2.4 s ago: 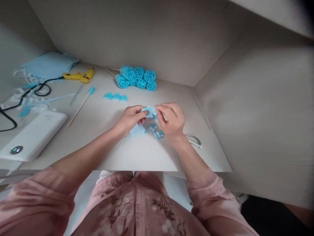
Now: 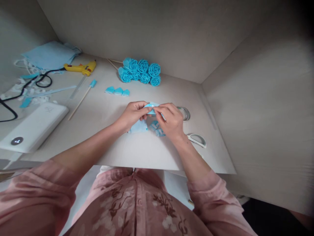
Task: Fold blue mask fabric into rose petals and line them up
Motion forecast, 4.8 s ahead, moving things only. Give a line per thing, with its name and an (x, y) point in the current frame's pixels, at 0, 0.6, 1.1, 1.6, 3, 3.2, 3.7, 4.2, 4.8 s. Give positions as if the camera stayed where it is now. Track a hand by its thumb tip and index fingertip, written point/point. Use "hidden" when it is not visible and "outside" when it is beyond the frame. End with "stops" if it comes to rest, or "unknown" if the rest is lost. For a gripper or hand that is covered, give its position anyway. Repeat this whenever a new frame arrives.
left hand: (153, 108)/(150, 113) (148, 106)/(147, 110) (153, 109)/(149, 112) (156, 113)/(150, 115) (154, 110)/(151, 111) (156, 112)/(151, 113) (157, 113)/(154, 115) (156, 112)/(153, 116) (159, 111)/(152, 118)
right hand: (157, 111)/(152, 111) (153, 116)/(147, 107) (153, 111)/(153, 100) (157, 108)/(155, 98) (178, 128)/(178, 130) (182, 125)/(182, 127) (162, 110)/(163, 111) (161, 109)/(162, 111) (159, 107)/(159, 105)

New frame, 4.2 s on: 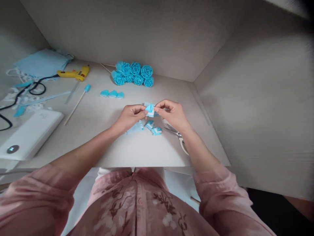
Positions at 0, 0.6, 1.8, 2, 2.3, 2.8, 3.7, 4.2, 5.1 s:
right hand: (154, 109)/(155, 111) (152, 107)/(153, 105) (153, 110)/(153, 108) (153, 109)/(153, 107) (151, 111)/(151, 107) (151, 111)/(149, 104) (152, 109)/(152, 111) (159, 106)/(156, 109) (155, 111)/(151, 112)

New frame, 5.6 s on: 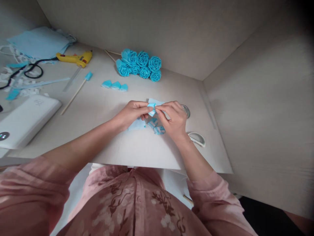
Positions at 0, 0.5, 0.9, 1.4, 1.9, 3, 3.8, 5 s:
folded blue fabric petal: (152, 109) (151, 107) (153, 106) (153, 108) (157, 110) (156, 104) hidden hidden
left hand: (153, 109)/(150, 115) (154, 106)/(150, 113) (156, 107)/(150, 111) (156, 112)/(150, 115) (157, 111)/(153, 112) (156, 109)/(150, 110) (132, 84)/(132, 82) (110, 76)/(112, 68)
right hand: (158, 110)/(154, 110) (157, 111)/(152, 107) (157, 109)/(156, 96) (157, 109)/(154, 99) (161, 104)/(160, 97) (157, 107)/(156, 97) (166, 102)/(160, 98) (164, 103)/(159, 102)

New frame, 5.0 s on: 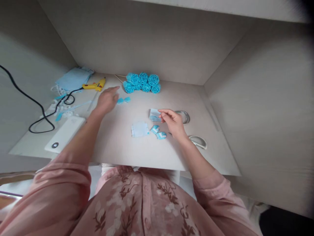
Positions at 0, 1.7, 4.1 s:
left hand: (119, 95)/(120, 89) (116, 103)/(121, 99) (116, 99)/(119, 95)

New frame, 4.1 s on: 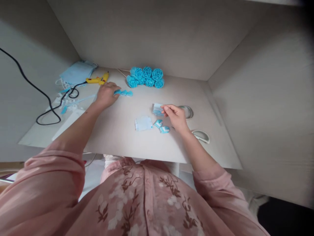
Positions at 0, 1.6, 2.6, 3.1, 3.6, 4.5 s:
blue mask fabric square: (143, 123) hidden (160, 108) hidden hidden hidden
blue mask fabric square: hidden (143, 123) (146, 122) (164, 109) stops
left hand: (119, 94)/(122, 90) (144, 105)/(147, 106) (146, 111)/(149, 112) (147, 110)/(149, 113) (147, 110)/(149, 113) (143, 105)/(146, 108)

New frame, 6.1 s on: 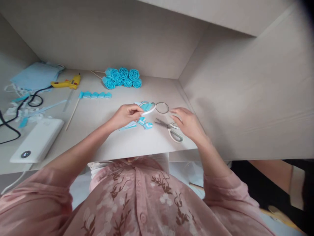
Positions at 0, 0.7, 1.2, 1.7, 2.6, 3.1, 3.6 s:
white-handled scissors: (171, 129) (168, 127) (146, 124) (145, 119) (137, 133) (147, 126) (146, 123)
thin white tape roll: (147, 108) (135, 101) (135, 102) (139, 104) (138, 104) (137, 104) (140, 106)
left hand: (143, 114)/(143, 116) (128, 100)/(132, 107) (129, 102)/(135, 108) (136, 109)/(138, 114) (134, 106)/(135, 113) (129, 102)/(136, 113) (136, 110)/(137, 120)
right hand: (171, 118)/(167, 114) (167, 129)/(161, 119) (144, 120)/(136, 125) (145, 115)/(135, 121) (132, 143)/(127, 133) (150, 123)/(138, 130) (149, 119)/(138, 127)

